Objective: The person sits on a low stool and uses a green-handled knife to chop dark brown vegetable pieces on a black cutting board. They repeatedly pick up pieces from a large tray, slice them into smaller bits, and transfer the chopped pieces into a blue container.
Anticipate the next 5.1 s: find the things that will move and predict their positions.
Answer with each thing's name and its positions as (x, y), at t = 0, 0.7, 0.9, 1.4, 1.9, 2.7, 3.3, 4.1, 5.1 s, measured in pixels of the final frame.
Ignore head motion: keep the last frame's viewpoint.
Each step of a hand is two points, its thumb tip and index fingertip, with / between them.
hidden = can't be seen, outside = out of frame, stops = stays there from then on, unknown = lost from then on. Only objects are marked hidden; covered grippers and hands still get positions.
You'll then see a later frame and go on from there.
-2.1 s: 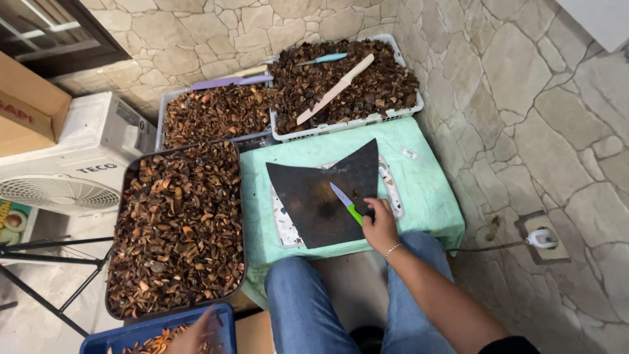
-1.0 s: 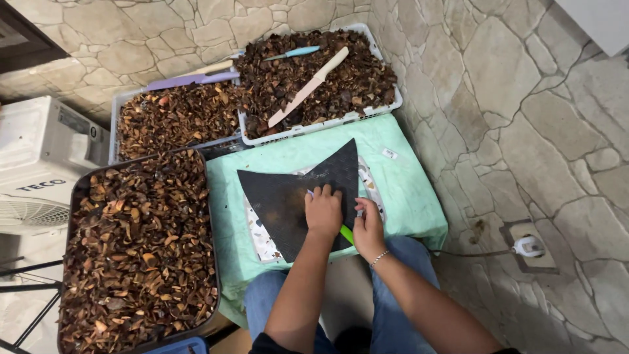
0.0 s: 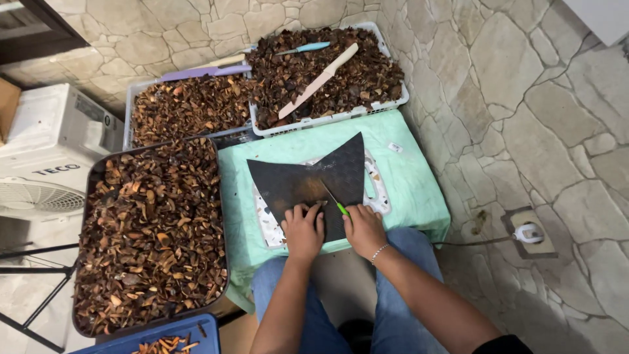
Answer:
right hand: (344, 217)/(346, 213) (349, 218)/(349, 211) (345, 220)/(340, 205) (343, 223)/(337, 206) stops

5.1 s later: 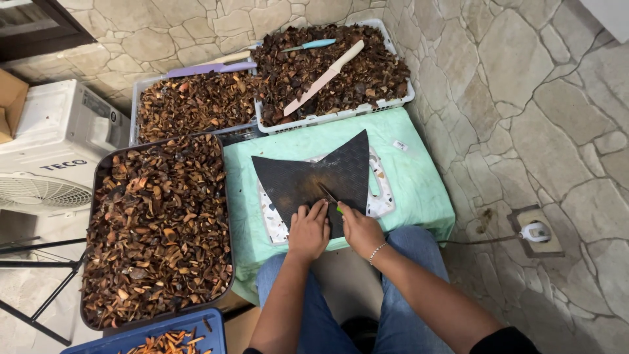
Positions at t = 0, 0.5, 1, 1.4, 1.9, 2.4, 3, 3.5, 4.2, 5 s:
green-handled knife: (337, 204) (334, 203) (336, 202) (334, 202) (335, 204) (333, 203) (342, 211) (345, 203) (350, 192) (348, 192)
right hand: (344, 218)/(338, 202) (344, 221)/(335, 205) (342, 218)/(337, 202) (342, 220)/(335, 203) (343, 221)/(331, 206) (344, 221)/(334, 204) (349, 225)/(343, 211) (351, 213)/(343, 201) (352, 210)/(355, 181) (355, 209)/(357, 182)

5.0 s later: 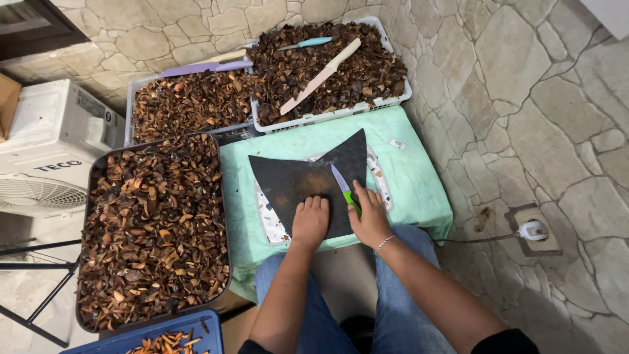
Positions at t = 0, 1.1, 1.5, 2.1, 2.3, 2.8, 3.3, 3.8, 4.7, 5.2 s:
brown vegetable piece with pale tip: hidden hidden hidden hidden hidden hidden (124, 288) (145, 270) (311, 208) (308, 208)
right hand: (351, 208)/(354, 181) (362, 211)/(362, 188) (364, 210)/(363, 189) (363, 209)/(364, 187) (364, 209)/(365, 187) (363, 209)/(364, 188) (363, 209)/(363, 188) (364, 209)/(364, 188) (360, 212)/(359, 190) (354, 213)/(353, 192)

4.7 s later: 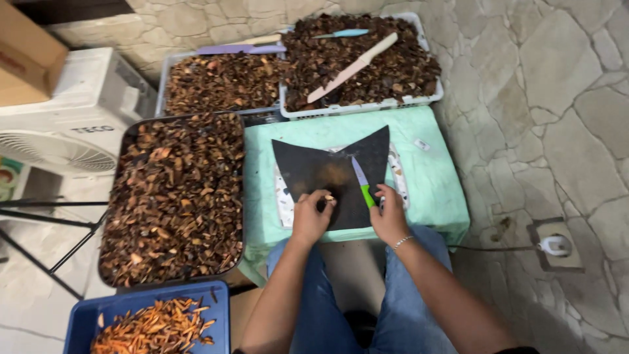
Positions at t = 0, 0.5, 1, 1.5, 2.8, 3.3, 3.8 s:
green-handled knife: (364, 185) (364, 186) (369, 189) (346, 205) (340, 203) stops
right hand: (376, 208)/(377, 186) (370, 209)/(372, 188) (372, 207)/(371, 187) (355, 220)/(347, 202) (350, 223)/(340, 202) stops

